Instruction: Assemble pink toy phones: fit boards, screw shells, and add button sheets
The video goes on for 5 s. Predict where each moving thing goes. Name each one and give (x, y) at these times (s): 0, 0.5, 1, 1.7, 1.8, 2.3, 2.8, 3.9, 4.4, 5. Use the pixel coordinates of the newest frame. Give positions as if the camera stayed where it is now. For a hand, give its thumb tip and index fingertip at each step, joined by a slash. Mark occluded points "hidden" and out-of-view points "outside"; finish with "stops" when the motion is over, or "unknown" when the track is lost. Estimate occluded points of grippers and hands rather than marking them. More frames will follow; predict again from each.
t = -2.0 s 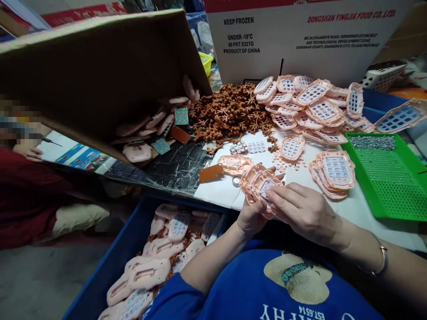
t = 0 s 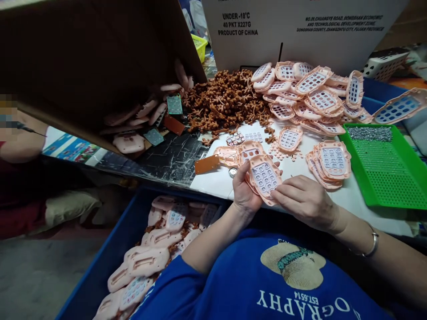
pink toy phone shell: (265, 179) (268, 179) (340, 155) stops
pink toy phone shell: (251, 156) (256, 155) (264, 165) (241, 169) (242, 170) (240, 171) (244, 172) (265, 177) (253, 177) (253, 177)
white button sheet: (253, 138) (253, 138) (253, 138) (253, 138) (253, 138) (250, 138) (259, 139) (264, 167) (252, 176) (252, 175)
left hand: (249, 160)/(265, 156) (252, 159)/(268, 155) (249, 152)/(267, 146) (227, 160)/(243, 148) (227, 159)/(244, 150) (227, 160)/(243, 152) (230, 159)/(249, 155) (262, 172)/(267, 159) (237, 167)/(256, 160) (237, 164)/(254, 158)
right hand: (278, 200)/(272, 197) (282, 206)/(274, 202) (342, 176)/(336, 169) (289, 158)/(286, 157) (283, 159)/(284, 160) (258, 143)/(258, 143) (265, 137)/(264, 144) (269, 177)/(266, 172) (283, 163)/(275, 159) (279, 163)/(279, 164)

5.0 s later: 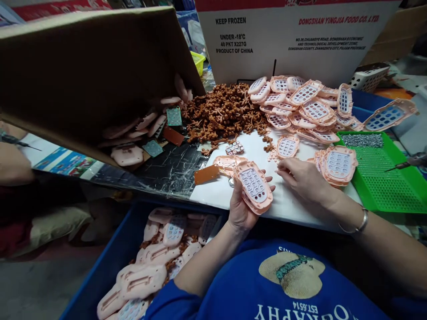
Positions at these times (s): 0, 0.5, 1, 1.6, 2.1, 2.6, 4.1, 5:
pink toy phone shell: (254, 186) (265, 184) (266, 185) (268, 187) (278, 188) (332, 163) (348, 158) (348, 158)
pink toy phone shell: hidden hidden hidden hidden hidden (285, 191) (236, 192) (258, 192)
white button sheet: (254, 185) (265, 183) (266, 184) (268, 186) (278, 188) (335, 162) hidden hidden
white button sheet: (234, 148) (234, 148) (234, 148) (234, 148) (234, 148) (234, 148) (232, 149) (256, 189)
left hand: (239, 174)/(255, 167) (254, 179)/(270, 168) (249, 186)/(272, 167) (249, 184)/(275, 171) (260, 180)/(282, 172) (273, 170)/(286, 169) (222, 173)/(243, 172) (236, 173)/(262, 168)
right hand: (279, 171)/(279, 172) (278, 195)/(271, 197) (278, 202)/(273, 199) (283, 217)/(275, 210) (292, 216)/(284, 210) (327, 192)/(324, 188) (231, 148)/(229, 140) (262, 199)/(255, 192)

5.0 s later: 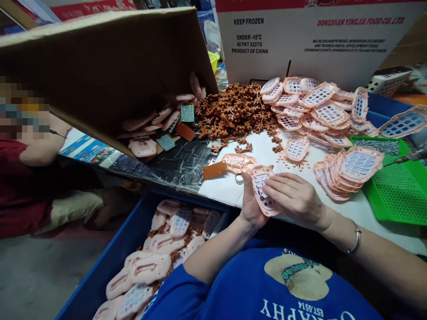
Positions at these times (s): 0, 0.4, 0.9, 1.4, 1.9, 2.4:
pink toy phone shell: (266, 191) (269, 192) (268, 189) (270, 185) (272, 185) (305, 171)
white button sheet: (264, 188) (269, 189) (268, 187) (270, 184) (273, 184) (307, 170)
left hand: (244, 171)/(271, 168) (250, 171)/(277, 173) (247, 167)/(274, 169) (252, 168)/(276, 167) (251, 170)/(282, 170) (264, 164)/(295, 163)
right hand: (270, 197)/(263, 190) (275, 211)/(267, 195) (286, 164)/(285, 167) (291, 186)/(286, 185) (288, 202)/(279, 193) (321, 200)/(309, 195)

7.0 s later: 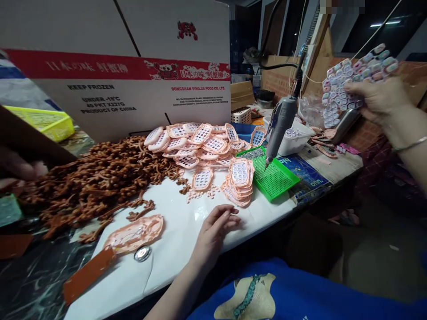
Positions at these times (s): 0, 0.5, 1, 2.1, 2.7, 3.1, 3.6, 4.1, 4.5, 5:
pink toy phone shell: (202, 179) (202, 179) hidden (188, 228) (186, 237) (189, 242) hidden hidden hidden hidden
pink toy phone shell: hidden hidden hidden (182, 164) (165, 239) (172, 246) (193, 297) (169, 276) (162, 269) hidden
pink toy phone shell: hidden hidden hidden hidden hidden hidden (192, 161) (188, 150) (175, 236) (164, 270)
bunch of white button sheets: (354, 84) (191, 167) (147, 209) stops
left hand: (231, 210)/(234, 207) (234, 225)/(239, 211) (185, 231)/(194, 218) (153, 223)/(174, 212) (140, 229)/(176, 212) (146, 234)/(169, 220) (178, 319)/(214, 259) (148, 277)/(184, 243) (138, 266)/(172, 237) (128, 289)/(170, 238)
right hand: (345, 85)/(360, 96) (188, 179)/(187, 170) (158, 202)/(137, 185) (190, 167)/(192, 169) (172, 255)/(184, 245) (182, 166)/(183, 161) (195, 162)/(192, 154) (187, 141)/(188, 141) (160, 216)/(164, 217) (171, 200)/(174, 192)

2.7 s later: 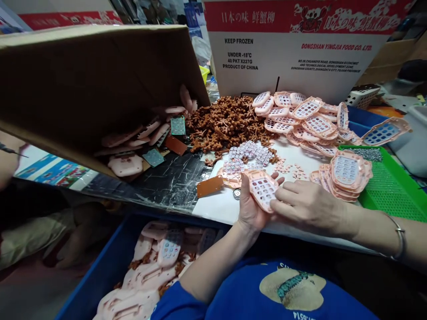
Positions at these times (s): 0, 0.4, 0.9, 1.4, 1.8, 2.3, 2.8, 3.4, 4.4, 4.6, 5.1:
pink toy phone shell: (266, 190) (265, 198) (288, 256) (269, 223) (263, 213) hidden hidden hidden hidden hidden hidden
pink toy phone shell: hidden hidden (288, 130) (293, 118) (281, 195) (263, 217) (264, 212) (276, 209) (279, 213) (264, 207) (262, 205)
white button sheet: hidden hidden hidden hidden hidden (264, 156) (261, 158) (287, 167) (276, 209) (261, 204) (259, 202)
left hand: (247, 171)/(273, 172) (251, 178)/(265, 175) (283, 265)/(305, 237) (259, 213)/(280, 204) (253, 200)/(269, 192) (244, 212)/(264, 191) (246, 200)/(265, 185) (261, 202)/(272, 186) (261, 208)/(271, 189) (244, 205)/(258, 183) (242, 201)/(255, 180)
right hand: (276, 208)/(281, 205) (280, 132)/(280, 128) (291, 133)/(289, 124) (301, 106)/(296, 107) (278, 170)/(271, 172) (265, 159)/(266, 153) (264, 162)/(269, 161) (297, 164)/(291, 169) (298, 213)/(283, 203) (305, 178)/(297, 175) (295, 177)/(292, 177)

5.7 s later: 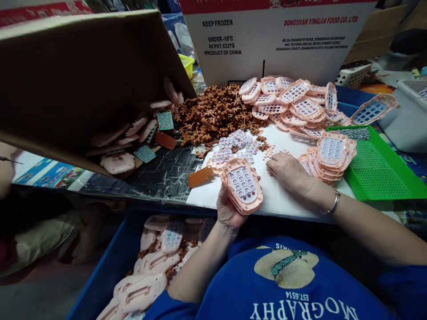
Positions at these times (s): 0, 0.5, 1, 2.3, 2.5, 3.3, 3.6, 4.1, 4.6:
pink toy phone shell: hidden hidden hidden (266, 186) (265, 185) (247, 187) stops
pink toy phone shell: (243, 185) (243, 185) (253, 181) (332, 149) (345, 142) (331, 144) stops
white button sheet: (243, 183) (244, 183) (255, 178) (326, 149) (341, 142) hidden hidden hidden hidden
left hand: (225, 181)/(239, 165) (228, 179)/(241, 164) (241, 172)/(254, 162) (254, 171)/(264, 164) (252, 171)/(263, 165) (234, 175)/(246, 168) (231, 176)/(248, 169) stops
right hand: (271, 169)/(272, 172) (275, 177)/(273, 178) (269, 195)/(265, 193) (320, 174)/(317, 174) (331, 160)/(334, 164) (258, 145)/(257, 145) (257, 127)/(256, 127) (254, 131)/(259, 127) (264, 119)/(264, 113)

